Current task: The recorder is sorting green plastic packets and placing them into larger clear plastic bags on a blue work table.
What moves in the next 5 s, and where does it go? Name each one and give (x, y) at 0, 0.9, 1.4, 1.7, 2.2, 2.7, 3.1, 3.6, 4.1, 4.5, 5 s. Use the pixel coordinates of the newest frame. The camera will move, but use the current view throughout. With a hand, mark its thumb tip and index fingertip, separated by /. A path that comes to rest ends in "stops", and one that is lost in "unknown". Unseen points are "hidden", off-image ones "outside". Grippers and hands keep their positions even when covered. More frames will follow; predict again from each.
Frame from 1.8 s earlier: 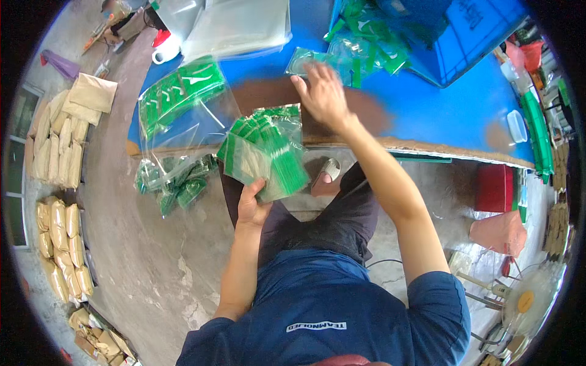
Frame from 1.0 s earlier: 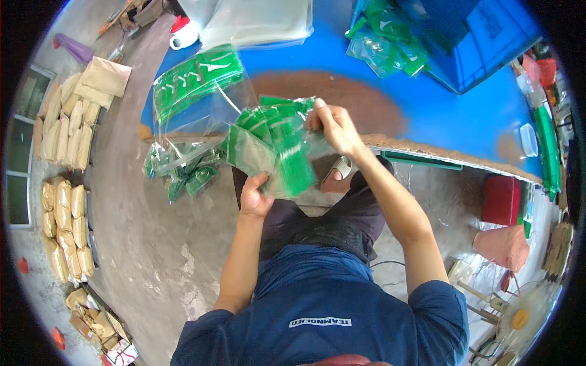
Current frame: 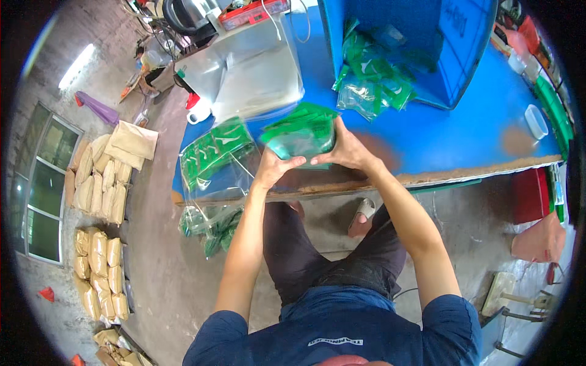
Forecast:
stack of green plastic packets: (299, 133) (304, 145) (314, 148) (327, 156) (309, 175) (330, 167) (327, 192) (323, 215) (325, 225) (329, 228) (297, 215)
left hand: (306, 161)/(295, 132) (307, 161)/(287, 130) (321, 170)/(291, 132) (333, 185)/(319, 144) (314, 191)/(307, 165) (332, 197)/(320, 171) (329, 218)/(300, 177) (304, 212)/(287, 189) (293, 210)/(297, 192) (291, 206)/(285, 191) (218, 184)/(215, 178)
right hand: (313, 162)/(327, 117) (313, 170)/(320, 123) (324, 178)/(327, 136) (332, 187)/(331, 151) (314, 197)/(317, 169) (331, 184)/(332, 170) (337, 211)/(363, 138) (324, 220)/(333, 177) (320, 232)/(322, 199) (323, 228)/(323, 204) (299, 202)/(297, 195)

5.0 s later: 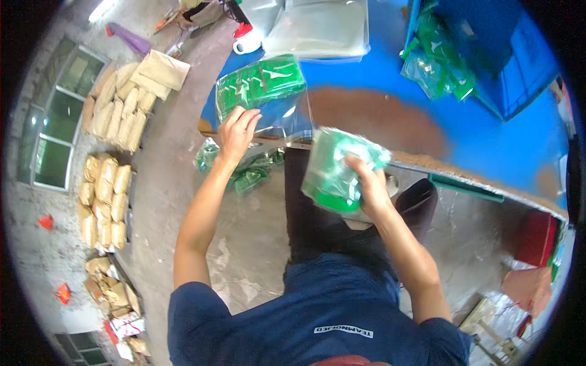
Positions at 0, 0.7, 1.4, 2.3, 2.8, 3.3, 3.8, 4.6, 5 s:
stack of green plastic packets: (342, 170) (310, 129) (309, 122) hidden hidden hidden hidden hidden hidden
large clear bag of green packets: (264, 96) (337, 112) (322, 123) (344, 132) (347, 127) (345, 127) (356, 133) (324, 135) (320, 133)
pile of loose green packets: (438, 59) (438, 59) (438, 59) (438, 59) (438, 59) (438, 59) (438, 59) (440, 76) (428, 94)
left hand: (258, 116)/(257, 110) (325, 91)/(321, 87) (282, 87)/(281, 83) (318, 99)/(321, 90) (320, 94)/(321, 86) (297, 109)/(295, 86) (343, 123)/(338, 82) (306, 159)/(315, 123) (303, 157)/(309, 123)
right hand: (349, 156)/(345, 149) (302, 89)/(287, 97) (334, 96)/(317, 100) (361, 99)/(369, 112) (360, 97)/(370, 106) (366, 119)/(364, 128) (379, 188)/(368, 187) (436, 19)/(447, 15) (419, 41)/(429, 37)

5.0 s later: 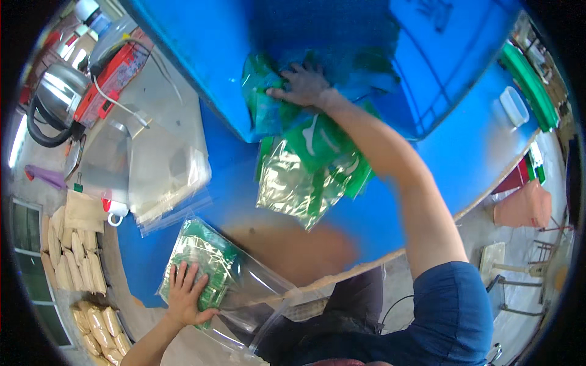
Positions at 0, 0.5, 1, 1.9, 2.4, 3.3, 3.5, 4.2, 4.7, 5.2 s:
large clear bag of green packets: (220, 279) (212, 275) (172, 270) stops
stack of green plastic packets: hidden hidden hidden (232, 293) (254, 294) (245, 287) (244, 286) (259, 281) (259, 292) (270, 281)
pile of loose green packets: (311, 146) (311, 190) (303, 222) (304, 200) stops
green and clear plastic packet: hidden hidden hidden (254, 244) (256, 270) (253, 274) hidden hidden hidden hidden
left hand: (218, 311)/(205, 277) (215, 294)/(207, 258) (194, 288)/(179, 267) (248, 309)/(248, 299) (254, 309)/(260, 297) (263, 298)/(261, 288) (257, 297)/(257, 283) (271, 299)/(267, 280) (271, 306)/(268, 285) (279, 300)/(273, 280)
right hand: (270, 95)/(283, 73) (276, 109)/(308, 91) (292, 222)/(302, 175) (261, 280)/(262, 251) (285, 279)/(263, 277) (292, 304)/(271, 281) (290, 309)/(284, 273) (284, 292)/(289, 268) (292, 294)/(290, 287) (304, 279)/(305, 260)

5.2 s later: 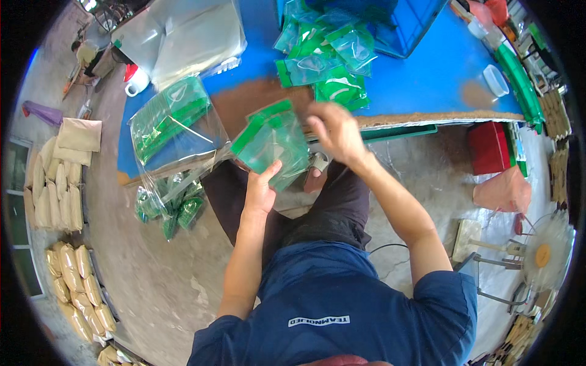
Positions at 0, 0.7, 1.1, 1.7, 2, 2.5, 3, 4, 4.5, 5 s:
stack of green plastic packets: (272, 145) (298, 195) (247, 163) (260, 158) (260, 161) (258, 158) (258, 149) (268, 158) (253, 178) (260, 179)
small bunch of green packets: hidden hidden hidden hidden hidden hidden hidden (296, 86) (288, 76) (278, 67)
left hand: (278, 163)/(274, 149) (286, 199)/(284, 185) (251, 176)/(252, 161) (261, 179)/(274, 159) (263, 179)/(264, 162) (263, 177)/(259, 160) (254, 173)/(259, 160) (266, 177)/(278, 161) (243, 199)/(256, 178) (254, 202)/(266, 180)
right hand: (310, 125)/(312, 111) (305, 173)/(292, 174) (272, 138)/(269, 125) (310, 125)/(307, 128) (298, 91)/(314, 84) (299, 95)/(311, 69) (284, 66)/(298, 65) (301, 143)/(294, 140) (310, 81)/(311, 78) (286, 73)/(284, 66)

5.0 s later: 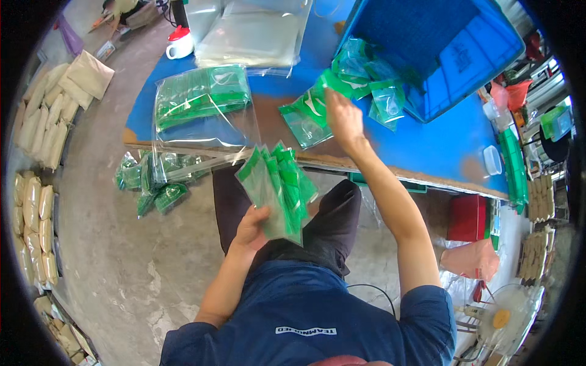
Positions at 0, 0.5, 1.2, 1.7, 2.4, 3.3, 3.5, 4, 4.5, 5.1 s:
stack of green plastic packets: (277, 189) (275, 180) (256, 171) (275, 166) (298, 155) (316, 121) (307, 121) (301, 116) (302, 119) (268, 163)
green and clear plastic packet: hidden hidden (336, 104) (340, 95) (335, 134) hidden hidden hidden hidden hidden
left hand: (266, 209)/(279, 192) (266, 202)/(279, 184) (245, 188)/(252, 171) (268, 185)/(274, 174) (286, 183)/(293, 166) (317, 145)/(304, 97) (313, 135)/(284, 83) (310, 149)/(312, 130) (312, 141)/(308, 124) (259, 176)/(270, 164)
right hand: (329, 102)/(330, 95) (364, 102)/(350, 97) (305, 159)/(307, 135) (324, 106)/(334, 102) (332, 166)/(331, 165) (317, 143)/(342, 106) (308, 147)/(325, 107) (306, 150)/(319, 120) (355, 86)/(375, 75) (329, 141)/(337, 122)

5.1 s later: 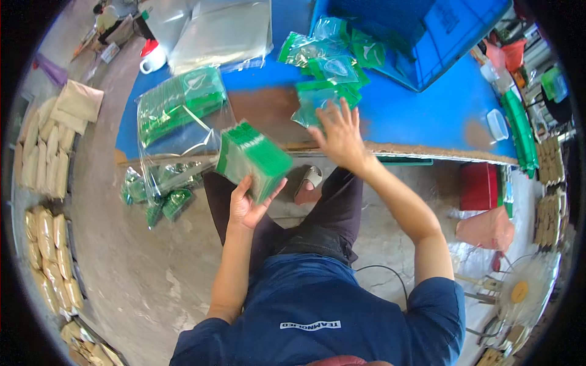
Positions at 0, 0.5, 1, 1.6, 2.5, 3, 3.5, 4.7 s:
stack of green plastic packets: (253, 160) (255, 164) (257, 165) (251, 171) (269, 166) (269, 155) (253, 170) (283, 106)
green and clear plastic packet: hidden (333, 103) (315, 127) hidden hidden hidden hidden hidden
green and clear plastic packet: hidden (331, 73) (331, 73) (304, 108) hidden hidden hidden hidden
green and clear plastic packet: hidden hidden (342, 88) (342, 88) (338, 83) (307, 104) hidden hidden
green and clear plastic packet: (297, 49) (297, 49) (297, 49) (297, 49) (297, 49) (297, 49) (274, 85) hidden
left hand: (245, 176)/(256, 160) (256, 181)/(260, 165) (253, 193)/(260, 169) (242, 203)/(253, 182) (263, 190)/(270, 171) (259, 181)/(279, 154) (243, 196)/(250, 175) (291, 125)/(259, 76)
right hand: (313, 127)/(320, 105) (301, 158)/(300, 144) (327, 139)/(332, 134) (292, 133)/(306, 101) (337, 75)/(344, 73) (338, 113)/(327, 113) (291, 112)/(291, 95) (287, 134)/(301, 87)

